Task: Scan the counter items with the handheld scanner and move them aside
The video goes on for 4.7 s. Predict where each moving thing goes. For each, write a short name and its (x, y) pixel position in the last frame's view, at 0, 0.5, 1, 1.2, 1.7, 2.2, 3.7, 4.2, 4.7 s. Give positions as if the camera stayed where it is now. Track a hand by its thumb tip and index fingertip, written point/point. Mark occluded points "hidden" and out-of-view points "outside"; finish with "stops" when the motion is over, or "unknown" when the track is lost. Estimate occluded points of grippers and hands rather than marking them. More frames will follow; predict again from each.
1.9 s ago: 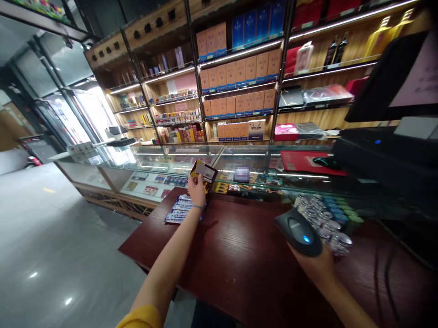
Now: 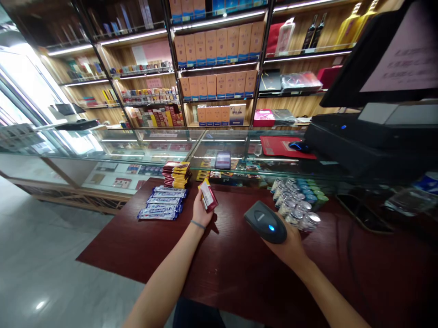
black handheld barcode scanner: (266, 222) (305, 215) (362, 214) (371, 215) (377, 216) (372, 217) hidden hidden (265, 218)
maroon and yellow snack packet: (208, 196) (218, 192) (260, 190) (265, 191) (266, 191) (262, 193) (257, 191) stops
maroon and yellow snack packet: hidden hidden hidden hidden hidden hidden (178, 168) (176, 166) (212, 186)
left hand: (202, 189)/(207, 187) (211, 187)/(215, 181) (256, 196)/(251, 184) (264, 200)/(263, 190) (268, 198)/(268, 191) (259, 197)/(265, 191) (179, 175)/(185, 167) (173, 171)/(173, 168) (210, 190)/(207, 189)
right hand: (263, 230)/(264, 217) (288, 217)/(296, 215) (332, 208)/(332, 221) (339, 208)/(338, 220) (342, 206)/(342, 221) (337, 207)/(338, 220) unknown

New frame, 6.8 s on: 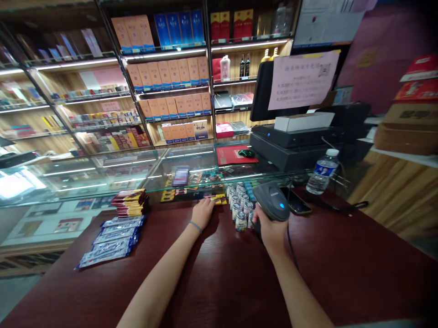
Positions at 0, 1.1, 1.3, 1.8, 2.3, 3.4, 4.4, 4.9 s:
black handheld barcode scanner: (272, 202) (272, 201) (269, 203) (232, 214) (217, 223) (223, 218) (217, 223) (246, 206)
maroon and yellow snack packet: (130, 194) (130, 194) (130, 194) (130, 194) (131, 196) (175, 204) (176, 205) (189, 204)
left hand: (212, 207)/(213, 206) (217, 205)/(222, 200) (211, 208)/(215, 199) (146, 209)/(147, 198) (135, 206)/(137, 192) (169, 210)/(167, 209) (172, 212)/(169, 210) (187, 206)/(186, 202)
right hand: (254, 203)/(258, 214) (255, 202)/(258, 215) (252, 204)/(255, 216) (221, 222)/(227, 222) (212, 232)/(217, 224) (218, 228)/(221, 216) (217, 232)/(218, 223) (234, 213)/(239, 212)

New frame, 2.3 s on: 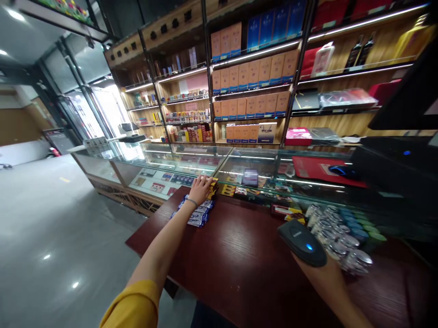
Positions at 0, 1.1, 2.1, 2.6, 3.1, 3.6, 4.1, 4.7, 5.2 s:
black handheld barcode scanner: (302, 242) (308, 239) (300, 241) (359, 241) (382, 243) (388, 246) (384, 245) hidden hidden
maroon and yellow snack packet: (207, 181) (244, 202) (244, 203) (259, 207) (289, 209) stops
left hand: (210, 191)/(213, 179) (240, 205)/(237, 203) (242, 208)/(238, 205) (260, 208)/(258, 203) (294, 219)/(293, 217) (299, 223)/(301, 218) (303, 225)/(302, 217) (261, 213)/(263, 203) (208, 196)/(211, 186)
right hand: (295, 249)/(299, 243) (300, 248)/(303, 236) (299, 252)/(301, 243) (337, 242)/(341, 243) (353, 241)/(356, 242) (357, 242)/(362, 243) (353, 241)/(358, 241) unknown

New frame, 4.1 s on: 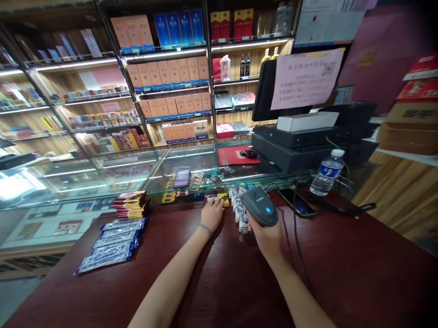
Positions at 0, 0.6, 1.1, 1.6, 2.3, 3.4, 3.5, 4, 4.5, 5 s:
black handheld barcode scanner: (260, 206) hidden hidden (223, 229) (225, 229) (208, 239) (208, 238) (233, 223) (262, 206) (277, 203)
maroon and yellow snack packet: (130, 196) (130, 196) (130, 196) (131, 199) (139, 199) (167, 211) (167, 211) (170, 209) (194, 197) (219, 197)
left hand: (226, 208)/(224, 202) (191, 212)/(192, 202) (132, 217)/(135, 204) (131, 207)/(138, 196) (135, 204)/(132, 204) (166, 216)/(163, 217) (165, 216)/(163, 217) (168, 214)/(167, 214) (193, 206)/(191, 200) (216, 205)/(219, 203)

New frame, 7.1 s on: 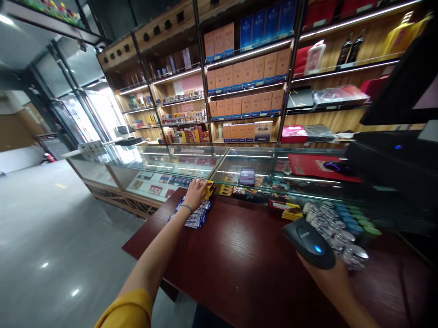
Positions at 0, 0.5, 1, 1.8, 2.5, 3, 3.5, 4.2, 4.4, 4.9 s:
black handheld barcode scanner: hidden hidden (312, 245) (284, 250) (327, 243) (368, 237) (382, 239) (387, 241) (384, 240) (336, 241)
maroon and yellow snack packet: (204, 184) (205, 185) (219, 192) (235, 204) (238, 204) (267, 198) (289, 206) (291, 205) (294, 204) (286, 205)
left hand: (204, 194)/(207, 182) (204, 192)/(208, 188) (216, 194)/(213, 193) (229, 207)/(227, 206) (236, 207)/(232, 204) (266, 206)/(266, 202) (296, 219)/(295, 217) (300, 224)/(300, 213) (300, 225)/(301, 213) (236, 203)/(236, 196)

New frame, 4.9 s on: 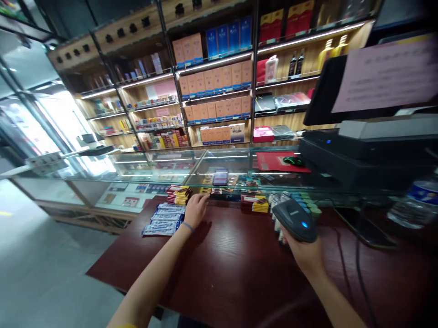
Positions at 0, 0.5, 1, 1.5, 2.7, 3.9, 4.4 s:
black handheld barcode scanner: (286, 224) (261, 231) (258, 231) (255, 235) (247, 239) (267, 219) (296, 213)
maroon and yellow snack packet: (179, 189) (180, 190) (181, 192) (198, 193) (213, 204) (215, 206) (222, 195)
left hand: (209, 204)/(208, 197) (180, 202)/(180, 193) (181, 198)/(184, 194) (193, 196)/(190, 194) (207, 209)/(207, 205) (209, 207)/(211, 207) (222, 200)/(219, 193)

